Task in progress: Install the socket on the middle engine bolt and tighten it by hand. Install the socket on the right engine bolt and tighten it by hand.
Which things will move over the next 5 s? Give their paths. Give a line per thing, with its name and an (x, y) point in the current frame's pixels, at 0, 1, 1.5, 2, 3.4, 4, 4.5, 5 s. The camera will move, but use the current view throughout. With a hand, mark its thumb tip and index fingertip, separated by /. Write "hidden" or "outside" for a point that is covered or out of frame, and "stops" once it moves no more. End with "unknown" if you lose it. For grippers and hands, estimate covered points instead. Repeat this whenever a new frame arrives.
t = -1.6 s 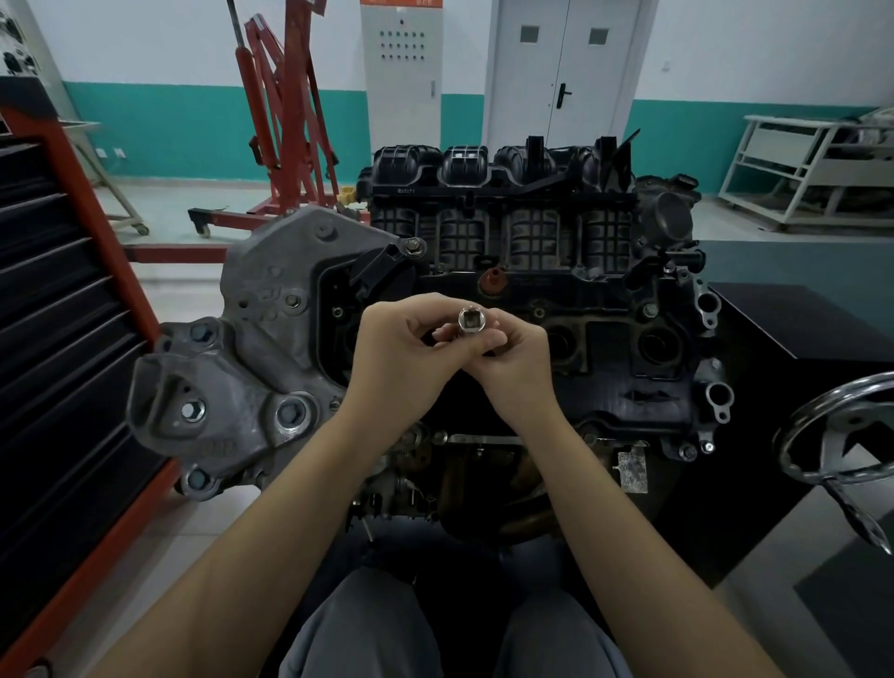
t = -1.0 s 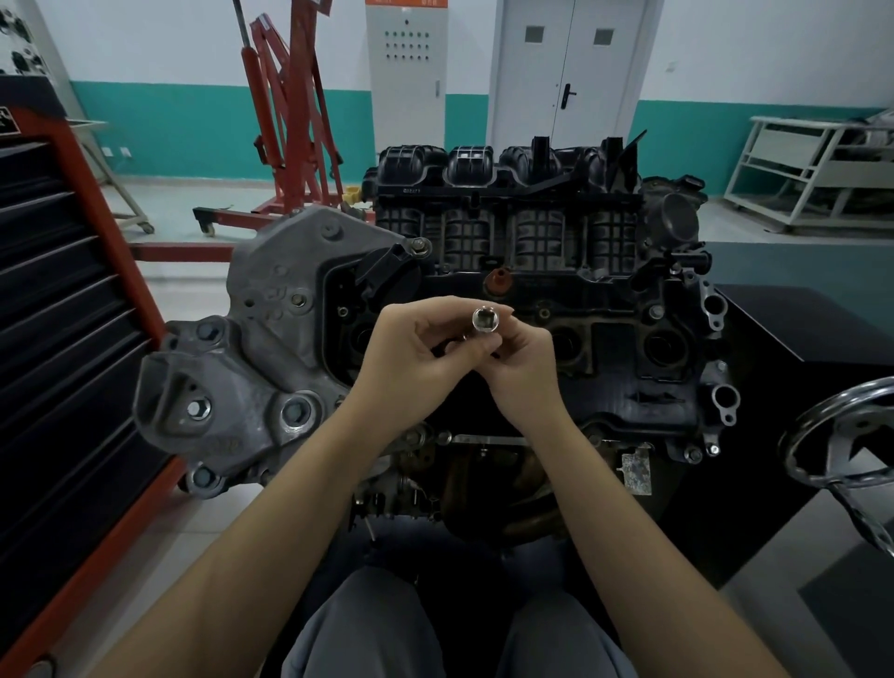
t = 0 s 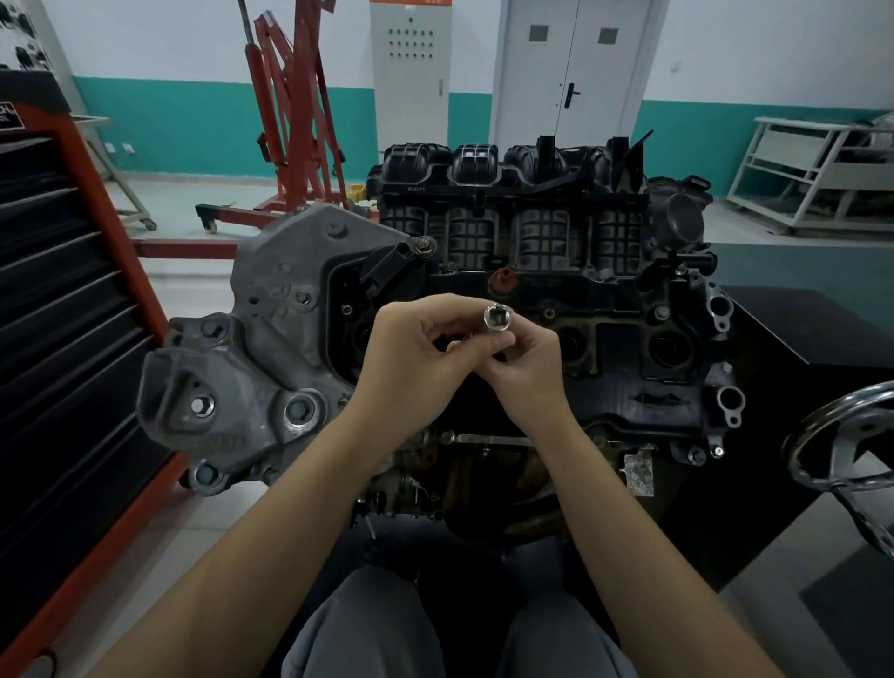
chrome socket with extension bar: (497, 319) (479, 308) (508, 270) hidden hidden hidden hidden (420, 484)
left hand: (504, 340)/(512, 308) (490, 321)/(506, 291) (540, 299)/(577, 280) unknown
right hand: (456, 341)/(457, 320) (461, 336)/(458, 318) (570, 329)/(540, 273) unknown

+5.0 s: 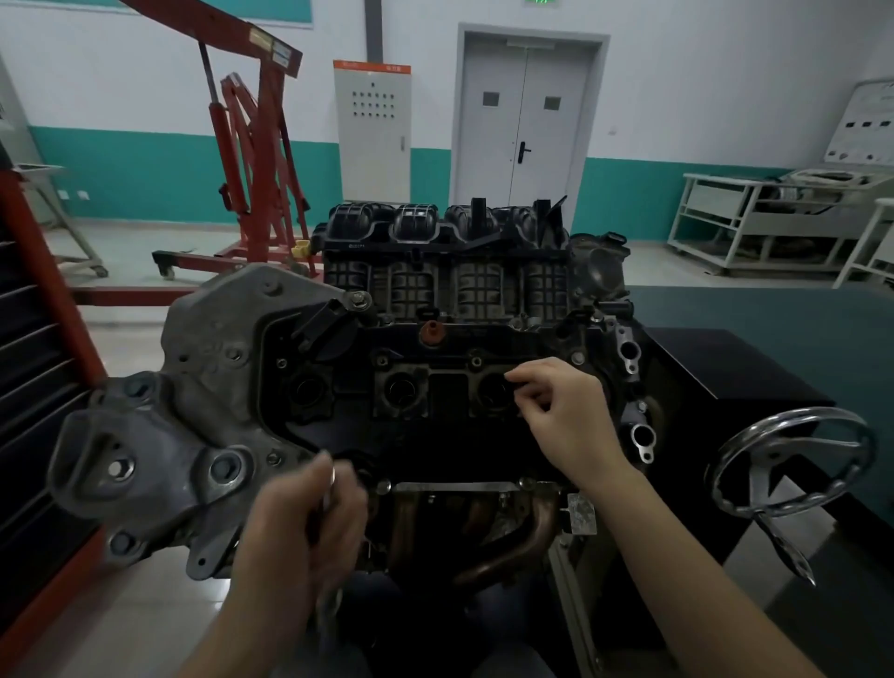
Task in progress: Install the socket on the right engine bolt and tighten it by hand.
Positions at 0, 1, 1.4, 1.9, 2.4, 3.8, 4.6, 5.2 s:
chrome socket with extension bar: (328, 538) (505, 329) (504, 332) (512, 346) (520, 355) (520, 367) (520, 368) (517, 360)
left hand: (332, 433)/(325, 524) (538, 342)/(522, 360) (516, 357)/(514, 342) (520, 370)/(528, 342) (522, 375)/(539, 345) (530, 386)/(530, 363) (528, 389)/(529, 362) (514, 387)/(525, 356)
right hand: (521, 395)/(505, 375) (495, 378)/(480, 368) (484, 371)/(488, 355) (487, 380)/(483, 354) (494, 381)/(491, 362) (486, 386)/(488, 372) (486, 387)/(488, 373) (492, 384)/(485, 362)

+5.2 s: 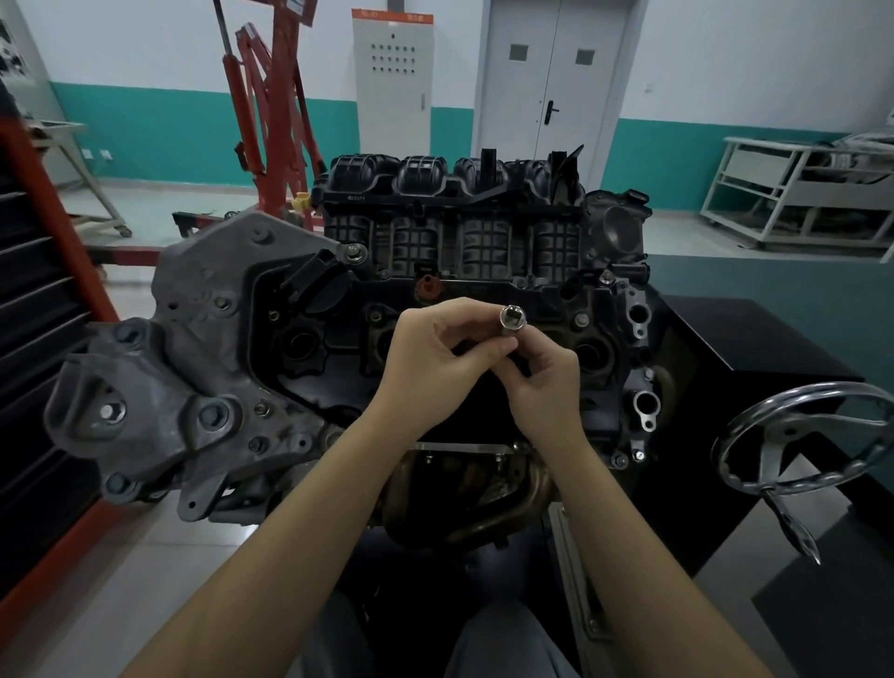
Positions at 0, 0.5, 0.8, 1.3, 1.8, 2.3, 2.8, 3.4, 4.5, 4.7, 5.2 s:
left hand: (507, 346)/(518, 312) (518, 352)/(532, 322) (517, 345)/(534, 315) (514, 351)/(528, 314) (520, 347)/(519, 320) (521, 344)/(523, 318) (512, 342)/(519, 314) (518, 353)/(518, 319) (510, 344)/(527, 311) (525, 354)/(524, 322) (522, 350)/(526, 326)
right hand: (487, 344)/(481, 321) (480, 348)/(480, 332) (484, 343)/(481, 327) (483, 348)/(478, 330) (482, 348)/(481, 337) (481, 345)/(480, 333) (482, 346)/(477, 331) (478, 350)/(478, 339) (481, 346)/(480, 326) (480, 349)/(482, 340) (480, 348)/(480, 335)

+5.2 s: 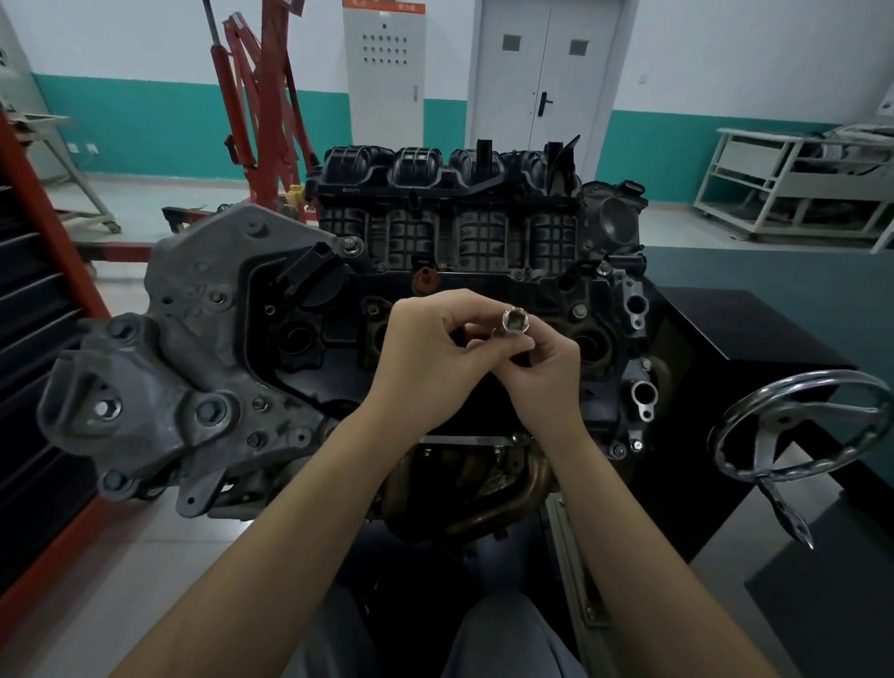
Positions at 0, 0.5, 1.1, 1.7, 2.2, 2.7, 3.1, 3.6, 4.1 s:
left hand: (522, 341)/(526, 317) (519, 342)/(531, 308) (524, 344)/(529, 316) (516, 341)/(533, 309) (523, 352)/(531, 319) (529, 350)/(525, 324) (536, 356)/(531, 327) (524, 347)/(529, 322) (513, 338)/(524, 309)

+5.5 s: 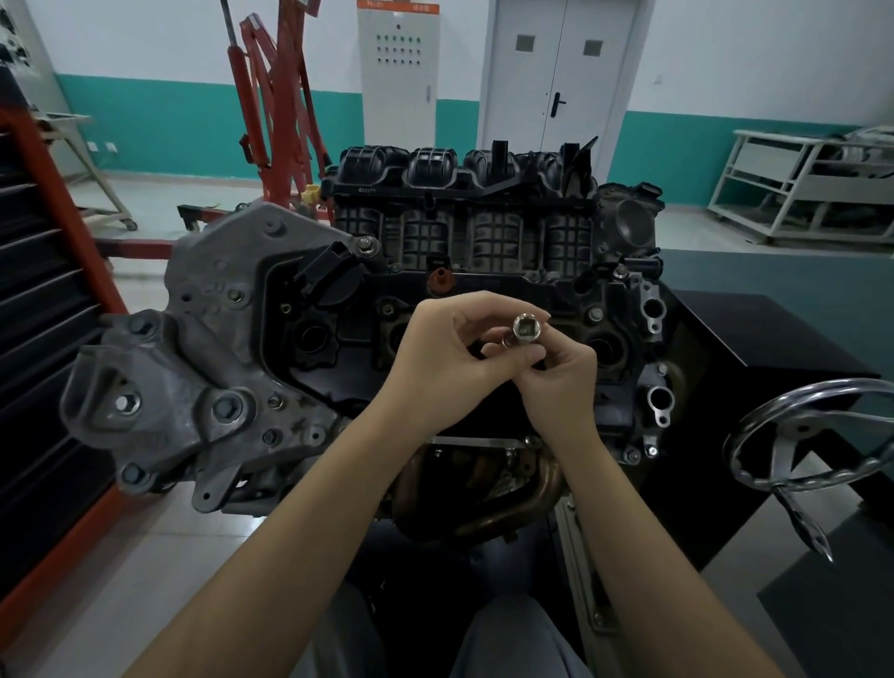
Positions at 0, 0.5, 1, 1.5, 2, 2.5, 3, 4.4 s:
chrome socket with extension bar: (525, 328) (527, 334) (546, 336) (543, 326) (534, 321) (525, 334) (526, 338) (534, 328)
left hand: (532, 350)/(541, 317) (543, 354)/(544, 329) (545, 354)/(553, 328) (538, 345)/(552, 307) (542, 340)/(556, 304) (550, 354)/(547, 319) (549, 356)/(544, 330) (540, 345)/(554, 318)

